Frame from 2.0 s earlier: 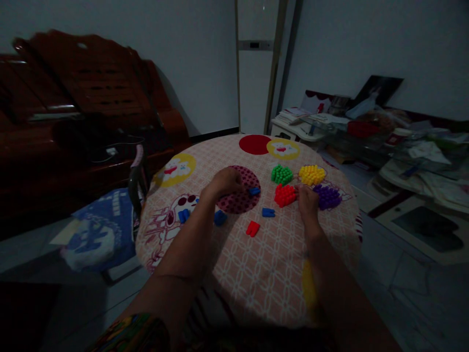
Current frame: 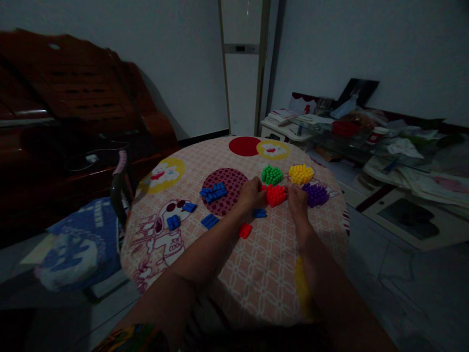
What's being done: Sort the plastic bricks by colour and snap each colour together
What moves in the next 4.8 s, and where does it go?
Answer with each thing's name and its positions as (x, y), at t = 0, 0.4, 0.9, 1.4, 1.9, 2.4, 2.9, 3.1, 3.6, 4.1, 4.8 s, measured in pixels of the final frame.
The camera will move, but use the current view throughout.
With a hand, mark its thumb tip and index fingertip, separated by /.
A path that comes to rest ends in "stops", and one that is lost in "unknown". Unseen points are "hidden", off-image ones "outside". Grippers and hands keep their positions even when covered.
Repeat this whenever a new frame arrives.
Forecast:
red plastic brick: (245, 231) (245, 231) (245, 231) (245, 231) (245, 231) (262, 215) (276, 200) (275, 199) hidden hidden hidden
blue plastic brick: (261, 213) (261, 213) (261, 213) (268, 206) (252, 196) (257, 197) stops
left hand: (262, 192)/(262, 189) (264, 197)/(266, 193) (252, 206)/(255, 203) (268, 211)/(265, 206) (249, 199)/(251, 193) (261, 221)/(267, 218) (274, 204)/(277, 201) (279, 201)/(282, 198) (286, 203)/(290, 197) (275, 202)/(285, 191) (197, 186)/(199, 181)
right hand: (290, 184)/(282, 190) (290, 184)/(282, 190) (291, 184)/(283, 189) (293, 184)/(285, 187) (293, 183)/(284, 187) (293, 183)/(284, 187) (293, 184)/(284, 186) (293, 184)/(284, 186) (295, 184)/(286, 186) (296, 183)/(286, 187) (263, 202)/(258, 197)

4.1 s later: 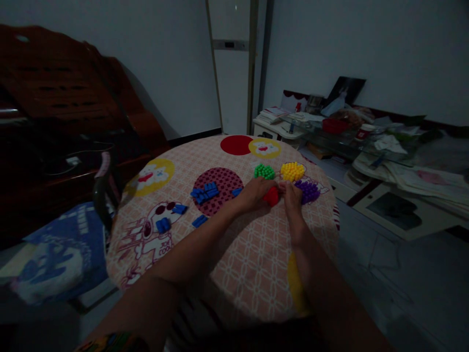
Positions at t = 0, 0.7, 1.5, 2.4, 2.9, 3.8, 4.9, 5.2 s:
blue brick cluster: hidden hidden hidden hidden (281, 213) (296, 215) stops
blue plastic brick: hidden hidden hidden hidden hidden hidden (227, 201) (283, 226)
left hand: (267, 201)/(277, 189) (187, 187)/(189, 182) (206, 191)/(210, 194) (226, 197)/(234, 191) (247, 210)/(254, 204) (204, 197)/(209, 193) (225, 205)/(228, 195) (280, 226)/(289, 221)
right hand: (288, 181)/(278, 185) (255, 201)/(250, 196) (213, 197)/(211, 198) (234, 200)/(231, 196) (287, 210)/(283, 211) (294, 217)/(298, 209) (307, 214)/(300, 213) (308, 214)/(300, 214)

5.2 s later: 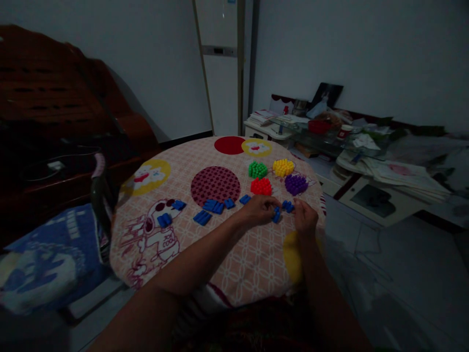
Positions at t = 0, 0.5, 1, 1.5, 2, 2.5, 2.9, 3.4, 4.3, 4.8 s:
blue plastic brick: (164, 220) (164, 220) (164, 220) (164, 220) (164, 220) (165, 212) (215, 208) hidden hidden hidden
blue plastic brick: (178, 205) (178, 205) (178, 205) (178, 205) (178, 205) (178, 207) (223, 207) hidden hidden hidden
left hand: (274, 214)/(281, 210) (279, 223)/(278, 210) (279, 213)/(283, 205) (281, 211)/(285, 201) (230, 182)/(232, 177) (176, 208)/(176, 202) (210, 209)/(219, 197) (225, 214)/(232, 204) (271, 216)/(276, 211) (271, 207)/(275, 201)

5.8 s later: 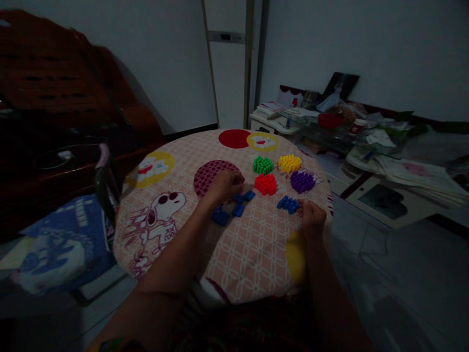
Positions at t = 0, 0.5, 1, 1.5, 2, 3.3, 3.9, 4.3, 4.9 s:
blue plastic brick: (215, 205) (215, 205) (215, 205) (215, 205) (215, 205) (215, 205) (217, 203) (217, 202) (277, 199)
blue plastic brick: (238, 198) (242, 192) (283, 205) (282, 207) (281, 209) hidden hidden hidden hidden
left hand: (242, 189)/(245, 186) (245, 191)/(246, 190) (281, 210)/(282, 208) (284, 208)/(283, 202) (249, 192)/(250, 192) (289, 212)/(286, 211) (238, 200)/(239, 200) (215, 203)/(216, 200) (274, 196)/(275, 196)

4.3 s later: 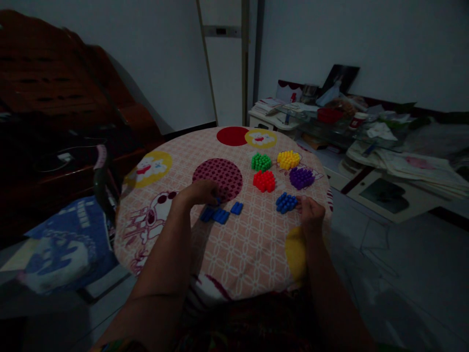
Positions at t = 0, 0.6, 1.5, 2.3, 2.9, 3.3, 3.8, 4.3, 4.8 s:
blue plastic brick: (237, 208) (237, 208) (237, 208) (237, 208) (237, 208) (237, 208) (238, 208) (281, 211) hidden
blue plastic brick: (221, 216) (221, 216) (221, 216) (266, 201) (273, 201) hidden hidden hidden hidden
blue plastic brick: (216, 200) (276, 196) hidden hidden hidden hidden hidden hidden hidden
left hand: (214, 201)/(215, 198) (272, 193)/(274, 193) (232, 202)/(235, 199) (259, 199)/(268, 200) (274, 211)/(275, 197) (260, 200)/(263, 190) (239, 210)/(240, 207) (278, 213)/(280, 210) (265, 206)/(268, 200)

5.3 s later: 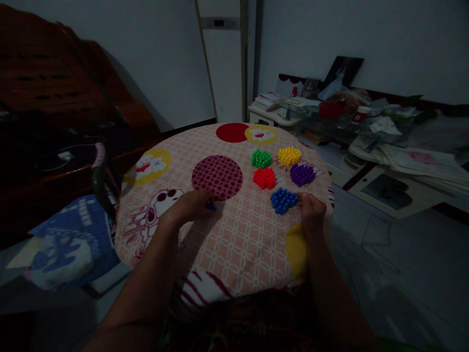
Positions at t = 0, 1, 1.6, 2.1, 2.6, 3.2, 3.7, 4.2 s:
green brick cluster: (262, 158) (262, 158) (262, 158) (262, 158) (262, 158) (260, 155) (258, 153) (248, 162)
yellow brick cluster: (289, 155) (289, 155) (289, 155) (289, 155) (289, 155) (289, 155) (284, 155) (257, 164)
purple brick cluster: (303, 174) (303, 174) (303, 174) (303, 174) (303, 174) (263, 178) (226, 177) (229, 178)
red brick cluster: (265, 178) (265, 178) (265, 178) (265, 178) (264, 176) (245, 168) (225, 157) (224, 159)
blue brick cluster: (284, 200) (284, 200) (293, 204) (283, 201) (283, 201) (256, 199) (260, 202) (240, 208)
left hand: (210, 211)/(212, 204) (299, 210)/(297, 211) (290, 212)/(296, 205) (262, 167)/(260, 152) (258, 177)/(257, 167) (238, 182)/(239, 168) (264, 186)/(263, 173) (227, 179)/(229, 173)
right hand: (304, 194)/(296, 197) (304, 193)/(297, 201) (304, 193)/(295, 198) (305, 193)/(296, 196) (321, 173)/(324, 170) (260, 159)/(258, 162) (275, 136)/(277, 132) (250, 151)/(252, 149)

